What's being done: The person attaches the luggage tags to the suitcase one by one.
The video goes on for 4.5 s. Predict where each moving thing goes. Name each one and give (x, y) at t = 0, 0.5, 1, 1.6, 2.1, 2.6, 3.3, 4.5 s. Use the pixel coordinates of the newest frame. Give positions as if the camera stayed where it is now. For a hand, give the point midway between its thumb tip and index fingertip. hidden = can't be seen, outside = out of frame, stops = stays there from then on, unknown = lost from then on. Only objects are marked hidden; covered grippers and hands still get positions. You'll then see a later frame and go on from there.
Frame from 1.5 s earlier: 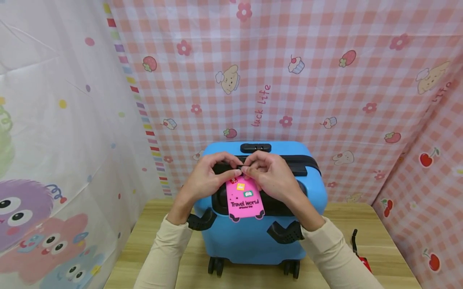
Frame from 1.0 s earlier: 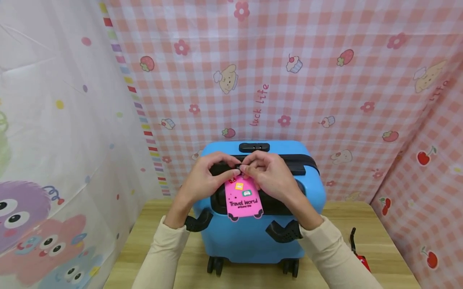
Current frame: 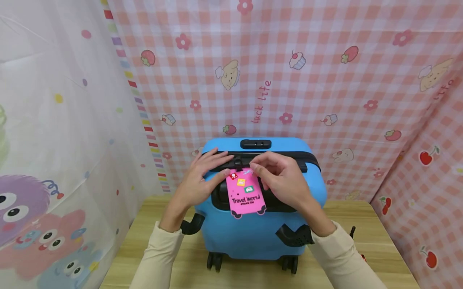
right hand: (249, 165) (302, 166) (341, 182) (357, 215) (358, 233) (351, 246) (348, 253) unknown

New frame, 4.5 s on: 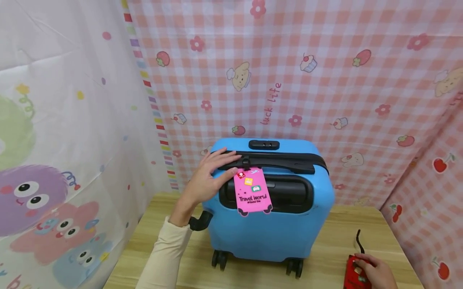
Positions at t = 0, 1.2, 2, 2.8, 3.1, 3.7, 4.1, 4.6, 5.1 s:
red luggage tag: hidden (353, 224) (345, 219) (320, 226) (314, 221) (295, 213) (296, 213) (293, 208) (292, 206)

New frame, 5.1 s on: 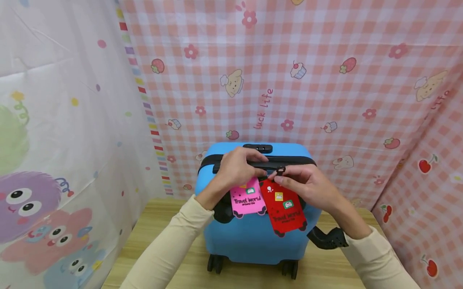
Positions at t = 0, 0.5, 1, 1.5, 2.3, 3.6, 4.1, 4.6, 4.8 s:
red luggage tag: (283, 206) (281, 207) (282, 201) (279, 198) (276, 198) (275, 203) stops
left hand: (265, 166) (263, 158) (260, 156) (259, 152) (261, 160) (263, 165) stops
right hand: (271, 178) (273, 178) (275, 171) (267, 172) (267, 168) (266, 163) stops

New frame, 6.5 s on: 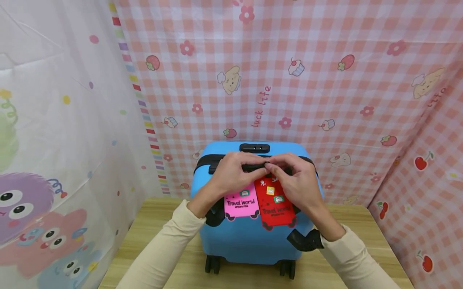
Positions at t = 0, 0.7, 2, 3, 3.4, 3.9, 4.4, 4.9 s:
right hand: (263, 163) (263, 164) (269, 158) (270, 155) (268, 159) stops

